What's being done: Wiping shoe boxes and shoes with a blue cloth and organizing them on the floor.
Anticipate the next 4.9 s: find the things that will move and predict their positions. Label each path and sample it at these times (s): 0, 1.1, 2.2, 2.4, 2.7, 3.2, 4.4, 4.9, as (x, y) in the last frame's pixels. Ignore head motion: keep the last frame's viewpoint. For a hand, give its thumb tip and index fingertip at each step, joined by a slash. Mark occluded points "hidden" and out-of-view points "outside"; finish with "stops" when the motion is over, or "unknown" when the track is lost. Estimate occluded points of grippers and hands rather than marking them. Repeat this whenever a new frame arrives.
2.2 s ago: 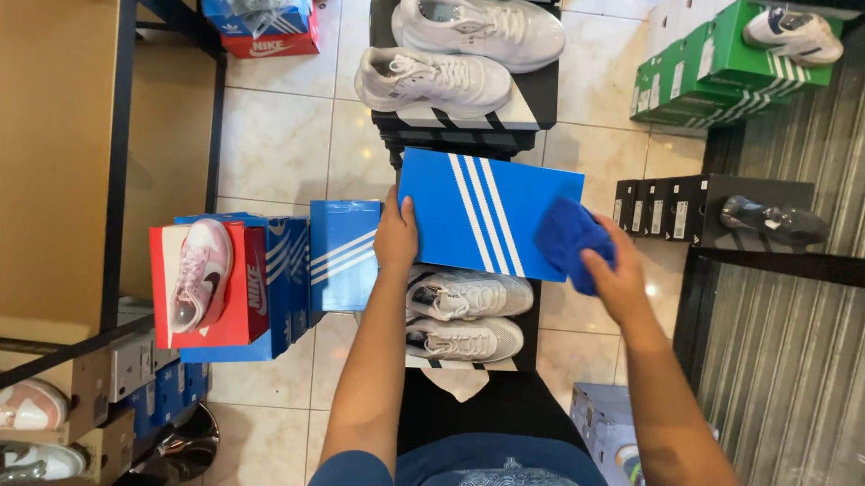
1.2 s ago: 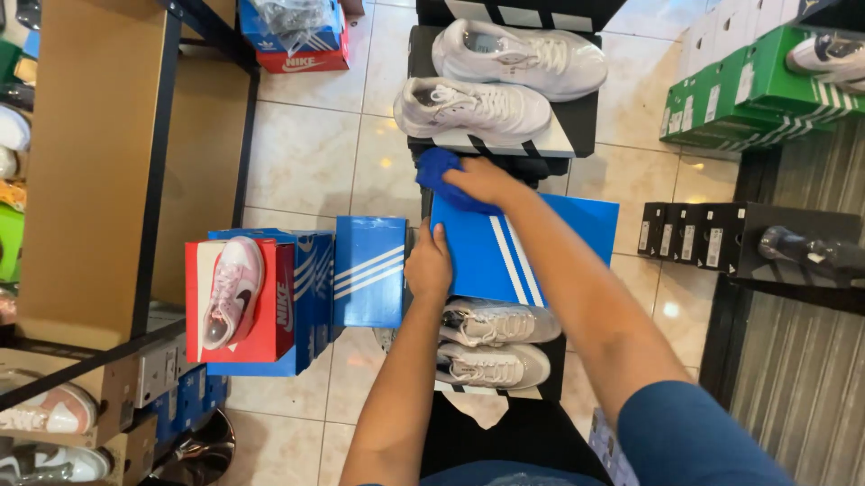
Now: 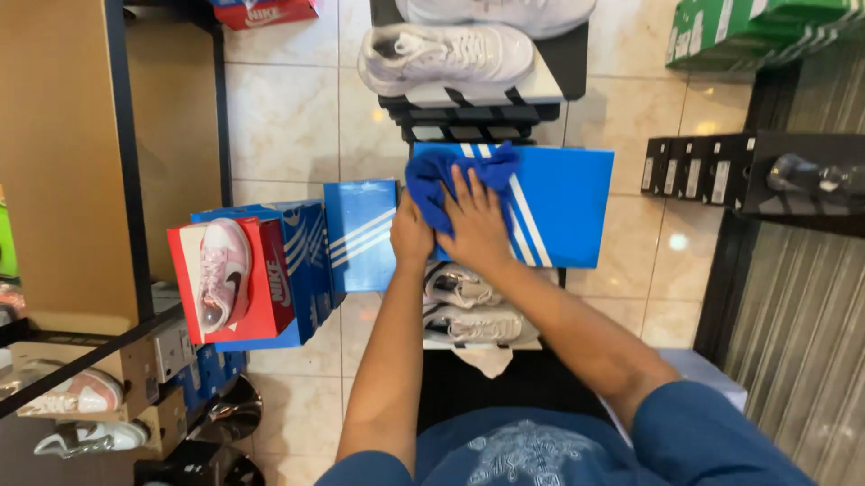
blue cloth: (453, 182) (496, 199) (560, 258) (489, 251) (454, 264) (564, 281) (405, 174) (406, 227)
left hand: (416, 195)/(415, 185) (417, 190)/(411, 181) (422, 186)/(413, 183) (423, 185)/(415, 181) (421, 187)/(416, 181) (418, 185)/(411, 178) (408, 181)/(412, 185) (405, 218)/(407, 221)
right hand: (445, 233)/(443, 186) (466, 260)/(478, 206) (580, 259)/(563, 244) (512, 246)/(489, 233) (459, 244)/(445, 240) (559, 263)/(563, 259) (508, 240)/(564, 175) (508, 238)/(564, 174)

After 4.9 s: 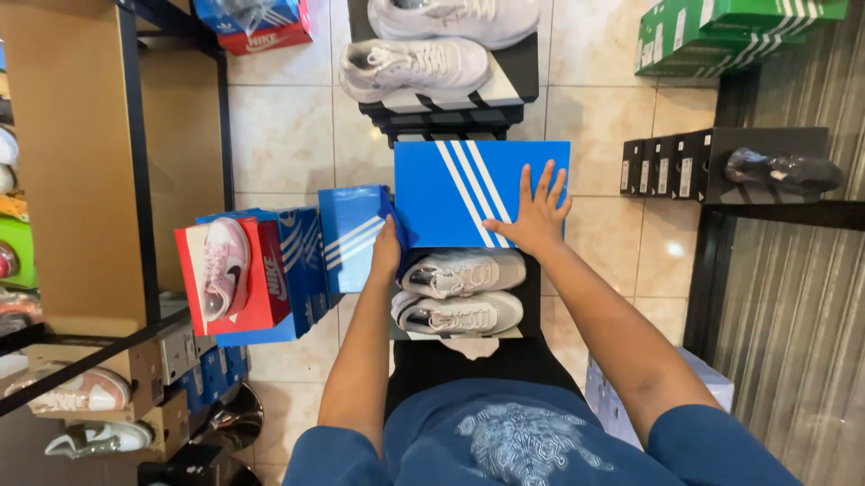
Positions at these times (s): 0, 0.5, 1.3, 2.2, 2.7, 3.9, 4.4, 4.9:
blue cloth: (391, 219) (391, 184) (367, 202) (532, 267) (527, 266) (475, 253) (662, 280) (567, 258)
blue shoe box with white stripes: (481, 194) (480, 193) (487, 207) (488, 244) (487, 252) (477, 249) (485, 249) (470, 193)
left hand: (389, 209)/(393, 214) (398, 180)/(392, 185) (355, 224)/(360, 219) (403, 296)/(408, 294) (399, 303)/(408, 295) (398, 306)/(403, 299) (368, 298)/(389, 274) (395, 205)/(379, 208)
right hand: (480, 222)/(528, 164) (481, 223)/(528, 165) (662, 228)/(640, 204) (511, 290)/(523, 256) (497, 289)/(498, 262) (460, 289)/(460, 266) (677, 285)/(679, 264) (539, 218)/(542, 210)

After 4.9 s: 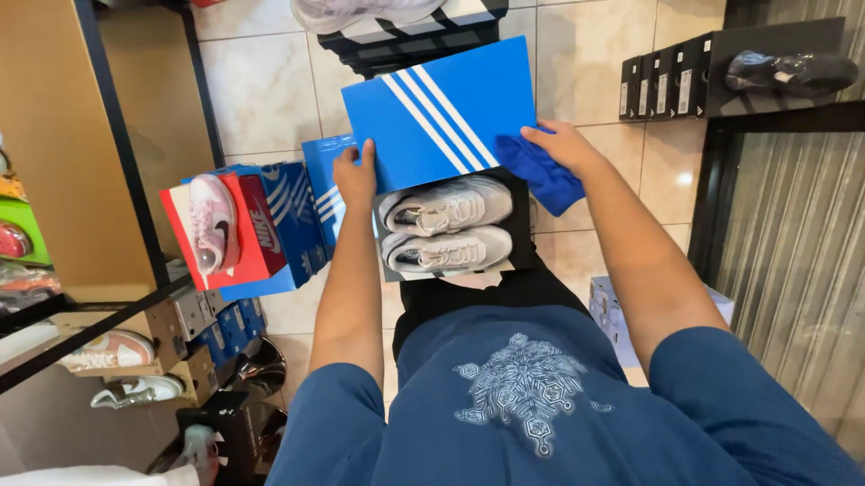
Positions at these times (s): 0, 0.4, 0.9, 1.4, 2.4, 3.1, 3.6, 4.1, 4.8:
blue cloth: (541, 171) (539, 190) (515, 427) outside outside (595, 443) (604, 410) (597, 411) (689, 476)
blue shoe box with white stripes: (441, 115) (438, 118) (470, 249) (605, 387) outside (633, 435) (635, 410) (646, 419) (646, 419)
left hand: (369, 137)/(355, 144) (365, 139)/(353, 138) (388, 219)/(380, 183) (591, 323)/(600, 288) outside/(705, 471) (666, 452)/(670, 427) (676, 434)/(671, 406) (620, 379)/(626, 386) (693, 464)/(689, 451)
right hand: (508, 131)/(513, 124) (515, 153)/(518, 145) (537, 401)/(535, 371) outside outside (617, 449)/(605, 439) (615, 420)/(609, 412) (601, 416)/(597, 415) (716, 482)/(709, 464)

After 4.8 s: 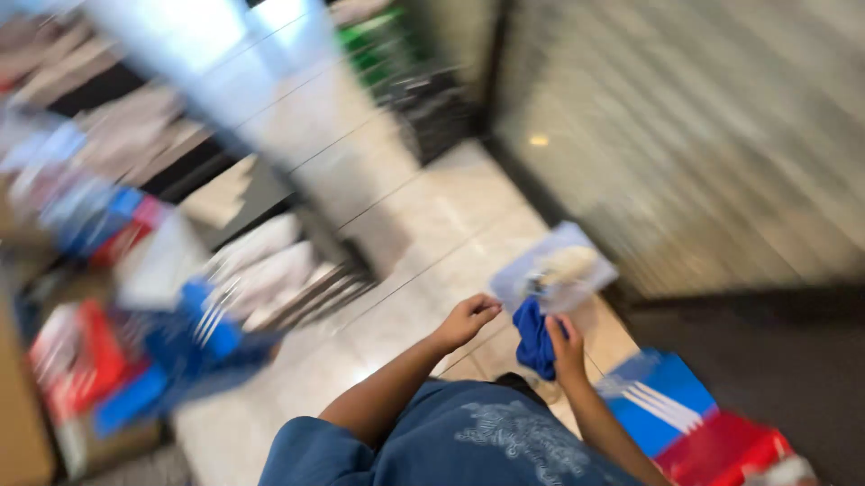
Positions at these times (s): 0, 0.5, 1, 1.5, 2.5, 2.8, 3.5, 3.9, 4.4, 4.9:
blue cloth: (535, 337) (310, 337) (212, 299) (180, 272) (158, 246) (100, 225) (248, 173) (225, 148) (184, 178) (160, 187)
blue shoe box with white stripes: (210, 317) (210, 317) (210, 317) (222, 311) (193, 285) (152, 268) (225, 199) (230, 195) (226, 193) (221, 193)
left hand: (498, 311)/(500, 307) (286, 351)/(289, 345) (243, 382)/(254, 379) (208, 345)/(229, 353) (143, 322)/(177, 329) (100, 310)/(134, 315) (147, 202)/(155, 214) (150, 191)/(144, 199) (139, 205)/(151, 205) (140, 203)/(153, 207)
right hand: (546, 321)/(548, 318) (302, 308)/(303, 310) (187, 289)/(190, 292) (152, 279)/(161, 277) (136, 259)/(145, 241) (77, 237)/(94, 217) (230, 166)/(244, 166) (221, 145)/(225, 132) (176, 198)/(164, 181) (121, 188)/(152, 191)

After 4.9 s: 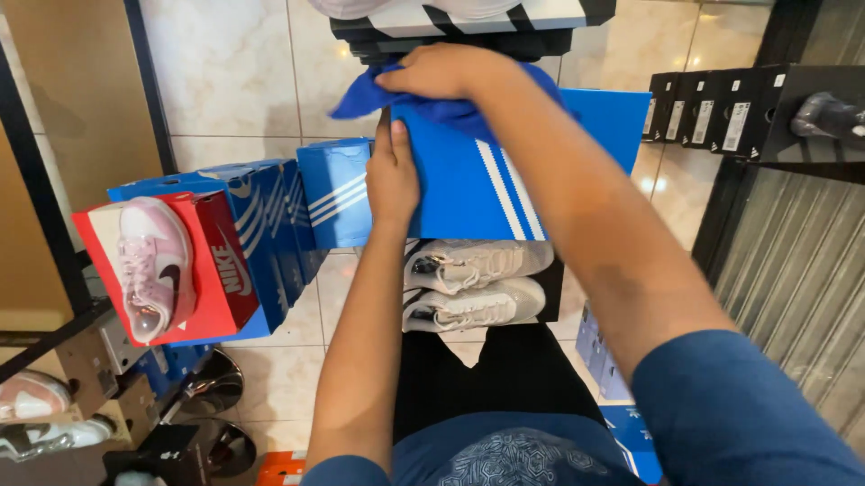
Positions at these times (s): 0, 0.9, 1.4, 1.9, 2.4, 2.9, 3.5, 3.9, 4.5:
blue cloth: (439, 101) (597, 112) (585, 148) (566, 174) (630, 182) (459, 239) (443, 288) (376, 223) (398, 143)
blue shoe box with white stripes: (514, 167) (514, 158) (519, 159) (525, 155) (526, 149) (519, 153) (507, 157) (507, 157) (521, 164)
left hand: (395, 124)/(387, 106) (394, 123)/(388, 102) (394, 121)/(391, 101) (394, 117)/(388, 107) (399, 119)/(400, 116) (400, 118)/(392, 107) (376, 173)/(354, 135) (376, 231)/(355, 213) (402, 122)/(400, 115)
right hand: (380, 74)/(403, 73) (551, 128)/(582, 71) (537, 173)/(563, 119) (524, 198)/(565, 158) (644, 154)/(620, 154) (517, 227)/(500, 210) (480, 272)/(457, 268) (515, 222)/(519, 203) (561, 171)/(657, 118)

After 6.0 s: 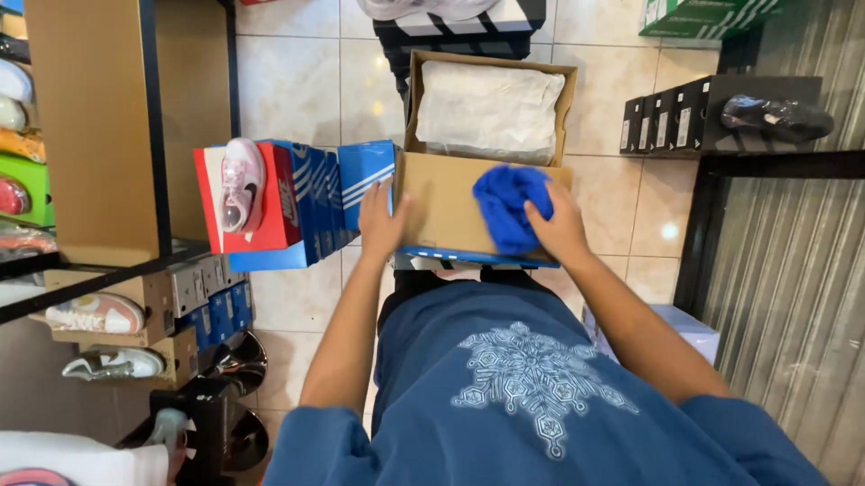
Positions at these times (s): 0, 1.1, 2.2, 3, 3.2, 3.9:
blue cloth: (512, 207) (526, 192) (566, 186) (571, 406) outside outside
blue shoe box with white stripes: (487, 159) (483, 162) (489, 121) (567, 275) (585, 403) outside
left hand: (412, 198)/(398, 187) (395, 198)/(406, 206) (410, 129)/(392, 135) (469, 204)/(465, 217) (523, 304)/(511, 299) outside
right hand: (521, 205)/(532, 184) (494, 206)/(517, 184) (551, 150)/(553, 155) (619, 386)/(613, 355) outside/(584, 472) outside

